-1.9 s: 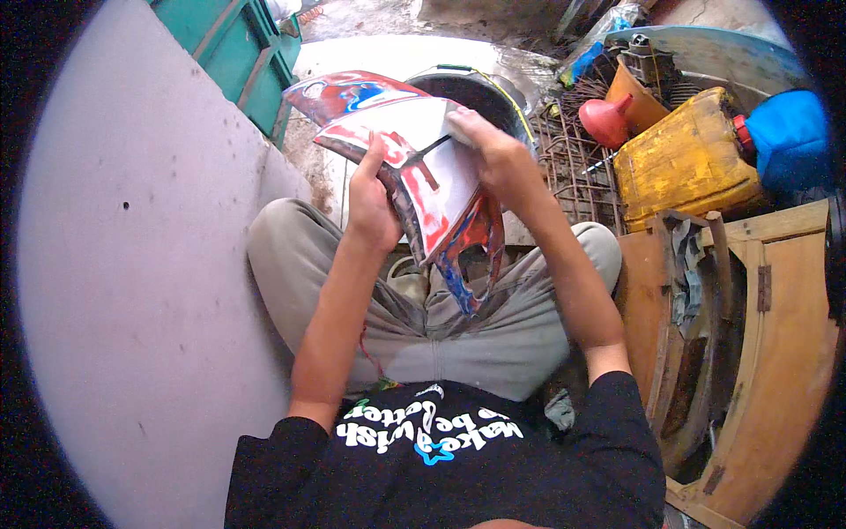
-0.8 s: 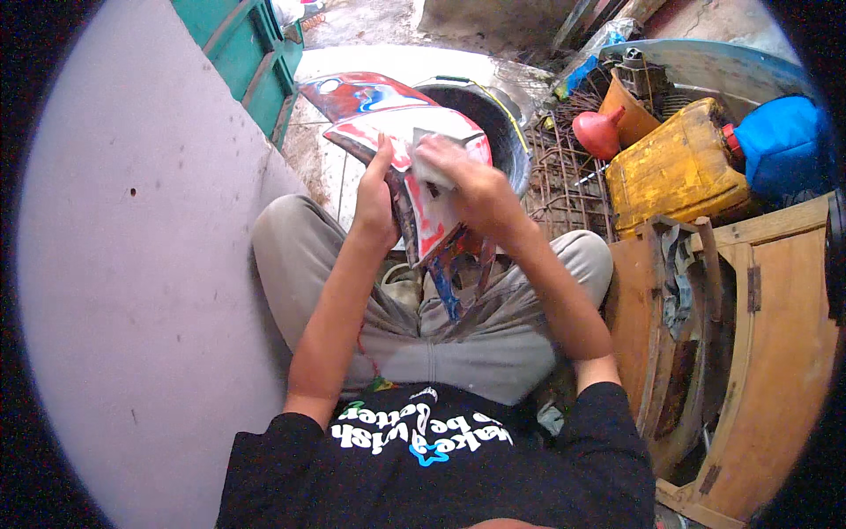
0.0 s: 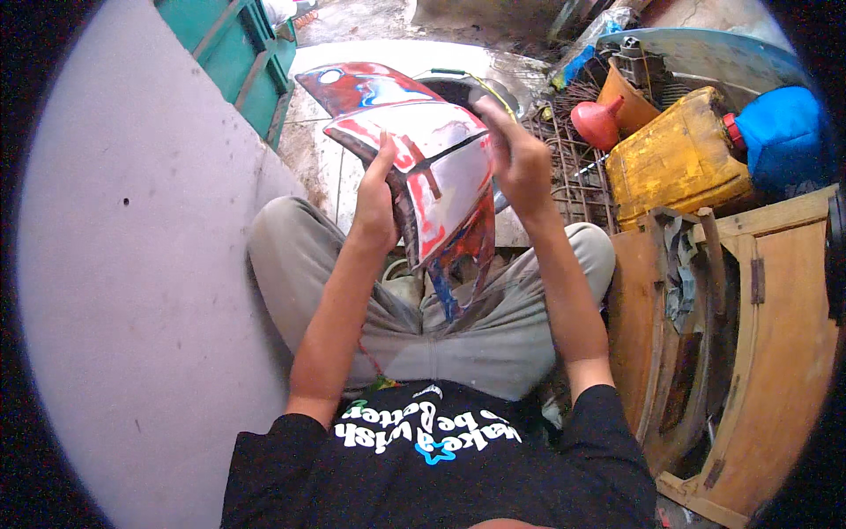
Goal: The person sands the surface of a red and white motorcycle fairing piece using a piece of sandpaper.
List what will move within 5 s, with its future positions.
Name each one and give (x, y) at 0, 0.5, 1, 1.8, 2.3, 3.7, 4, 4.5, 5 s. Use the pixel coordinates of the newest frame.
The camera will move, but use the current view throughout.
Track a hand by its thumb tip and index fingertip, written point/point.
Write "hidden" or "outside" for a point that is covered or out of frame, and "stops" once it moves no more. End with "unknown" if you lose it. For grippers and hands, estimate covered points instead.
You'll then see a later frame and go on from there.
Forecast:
red and white motorcycle fairing: (420, 148) (407, 152) (418, 145) (400, 149) (401, 154) (391, 156) (384, 156) (396, 151) (384, 150)
gray sandpaper piece: (481, 106) (425, 166) (461, 121) (432, 144) (437, 129) (412, 161) (392, 186) (449, 116) (398, 179)
left hand: (382, 133)/(417, 130) (374, 135)/(412, 131) (385, 138)/(417, 133) (356, 128)/(389, 114) (347, 132)/(388, 113) (321, 139)/(359, 117) stops
right hand: (482, 135)/(473, 109) (448, 179)/(428, 151) (468, 154)/(453, 127) (459, 179)/(437, 146) (458, 153)/(440, 127) (428, 180)/(412, 154) (419, 194)/(399, 168) (449, 156)/(439, 122) (425, 190)/(399, 164)

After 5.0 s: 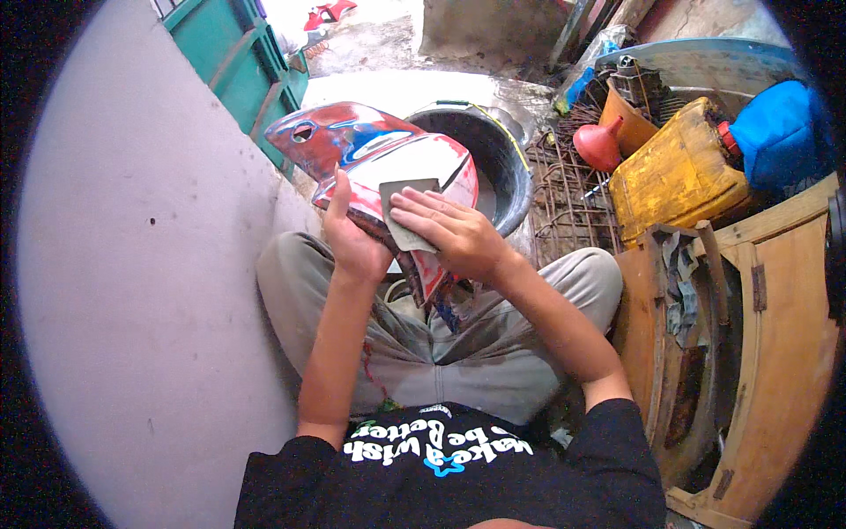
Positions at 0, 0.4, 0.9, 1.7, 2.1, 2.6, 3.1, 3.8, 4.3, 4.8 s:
red and white motorcycle fairing: (395, 184) (402, 186) (402, 187) (408, 186) (414, 189) (408, 180) (398, 172) (398, 173) (405, 172) (395, 178)
gray sandpaper piece: (408, 210) (423, 189) (421, 191) (418, 159) (420, 162) (417, 155) (427, 155) (415, 171) (441, 138) (412, 189)
left hand: (334, 168)/(373, 148) (346, 165)/(377, 144) (348, 168)/(384, 150) (357, 159)/(388, 144) (376, 173)/(410, 164) (364, 166)/(398, 154) (353, 161)/(382, 145) (360, 173)/(385, 155) (355, 172)/(384, 149) (357, 180)/(384, 154)
right hand: (435, 221)/(410, 196) (446, 200)/(423, 178) (437, 207)/(420, 183) (420, 190)/(413, 151) (421, 190)/(412, 152) (426, 186)/(412, 147) (436, 183)/(413, 152) (428, 196)/(406, 168) (451, 171)/(429, 144) (443, 190)/(413, 169)

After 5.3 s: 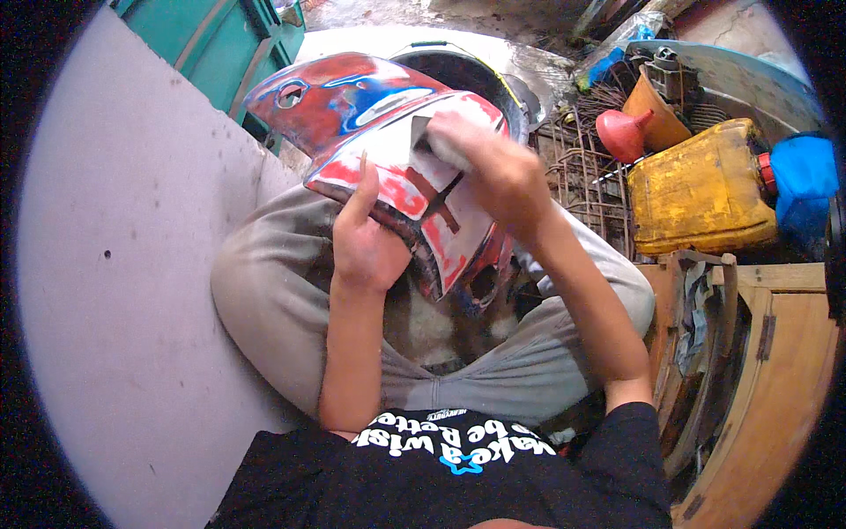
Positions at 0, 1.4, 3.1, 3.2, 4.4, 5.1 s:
gray sandpaper piece: (436, 139) (411, 200) (452, 131) (430, 154) (441, 146) (415, 186)
right hand: (453, 173)/(433, 137) (441, 206)/(412, 173) (467, 158)/(444, 123) (458, 173)/(433, 140) (455, 183)/(430, 151) (440, 202)/(416, 172)

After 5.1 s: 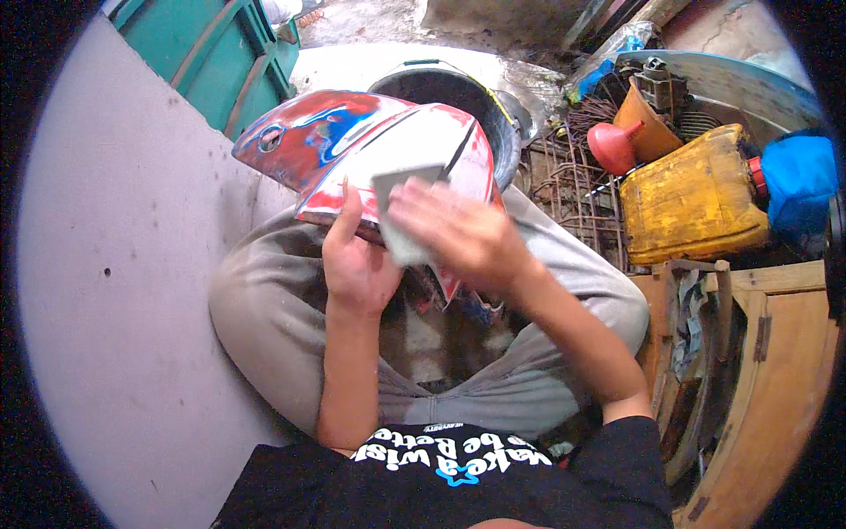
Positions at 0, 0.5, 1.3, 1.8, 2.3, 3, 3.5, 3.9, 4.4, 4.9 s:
gray sandpaper piece: (408, 209) (470, 141) (457, 142) (432, 164) (443, 150) (403, 220) (451, 136) (443, 152) (423, 185) (443, 152)
left hand: (343, 189)/(383, 160) (348, 184)/(387, 153) (354, 182)/(394, 154) (354, 186)/(390, 155) (347, 187)/(389, 155) (321, 188)/(386, 153) (331, 183)/(396, 147) (340, 182)/(405, 153) (334, 188)/(394, 154) (334, 183)/(392, 151)
right hand: (433, 224)/(408, 195) (468, 185)/(453, 155) (462, 180)/(447, 145) (450, 192)/(431, 163) (465, 178)/(438, 144) (441, 222)/(408, 197) (455, 186)/(430, 151) (455, 189)/(433, 154) (442, 219)/(415, 182) (464, 186)/(437, 154)

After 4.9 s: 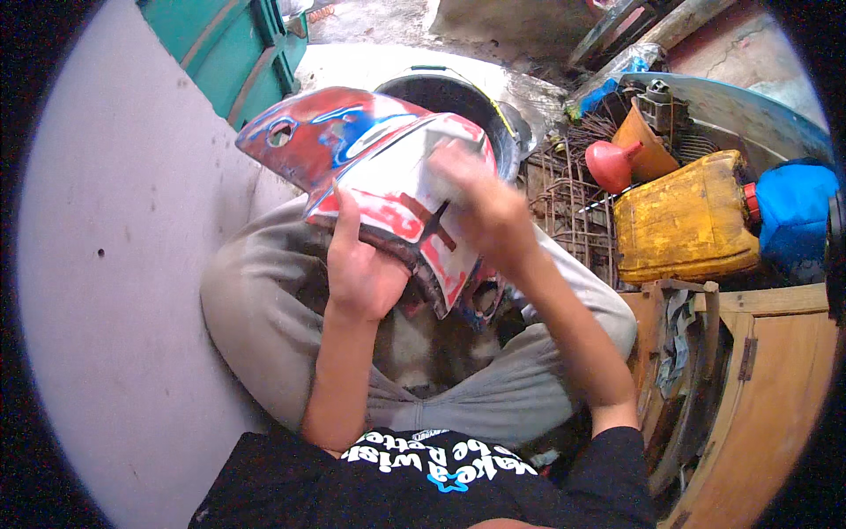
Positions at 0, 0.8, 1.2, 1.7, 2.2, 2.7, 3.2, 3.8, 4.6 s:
gray sandpaper piece: (447, 161) (399, 208) (435, 175) (472, 130) (439, 143) (460, 119) (464, 128) (417, 173) (416, 202)
right hand: (464, 196)/(441, 163) (435, 214)/(406, 190) (455, 197)/(430, 173) (474, 169)/(461, 141) (466, 168)/(441, 140) (479, 159)/(457, 128) (481, 168)/(457, 142) (453, 192)/(427, 163) (444, 222)/(426, 191)

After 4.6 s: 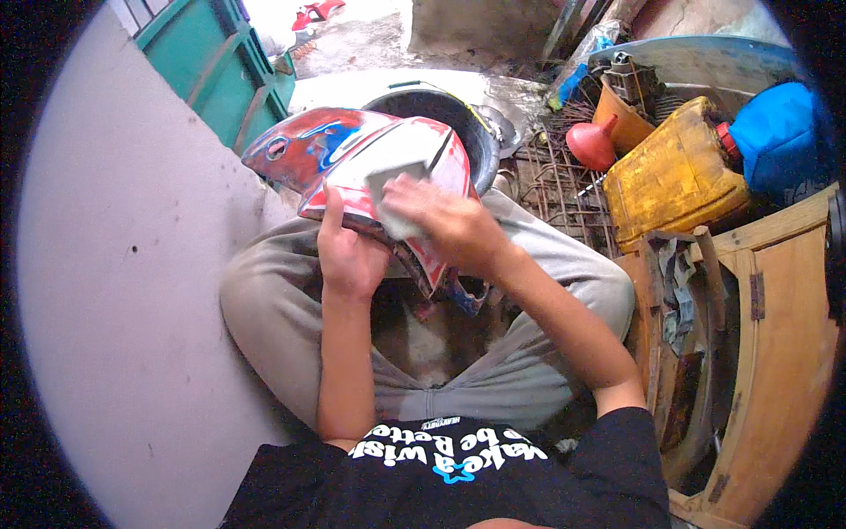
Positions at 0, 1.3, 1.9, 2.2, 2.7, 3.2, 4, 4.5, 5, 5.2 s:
red and white motorcycle fairing: (385, 189) (405, 182) (398, 156) (380, 159) (362, 166) (357, 165) (391, 158) (396, 153) (387, 156) (387, 158)
gray sandpaper piece: (398, 197) (461, 144) (435, 126) (473, 142) hidden hidden hidden (530, 128) (468, 126) (446, 141)
black bucket with yellow handle: (430, 145) (430, 145) (430, 145) (430, 145) (430, 145) (446, 167) (456, 202) (440, 203) stops
left hand: (325, 185)/(368, 159) (331, 154)/(382, 131) (349, 118)/(379, 117) (331, 122)/(350, 121) (306, 129)/(324, 123) (293, 129)/(311, 121) (311, 120)/(338, 109) (318, 119)/(345, 104) (325, 133)/(348, 119) (323, 138)/(344, 122)
right hand: (426, 212)/(404, 185) (474, 201)/(458, 156) (465, 163)/(428, 135) (481, 160)/(467, 143) (442, 223)/(434, 214) (441, 242)/(436, 236) (443, 271)/(441, 265) (530, 122)/(524, 120) (463, 133)/(463, 123) (458, 159)/(444, 139)

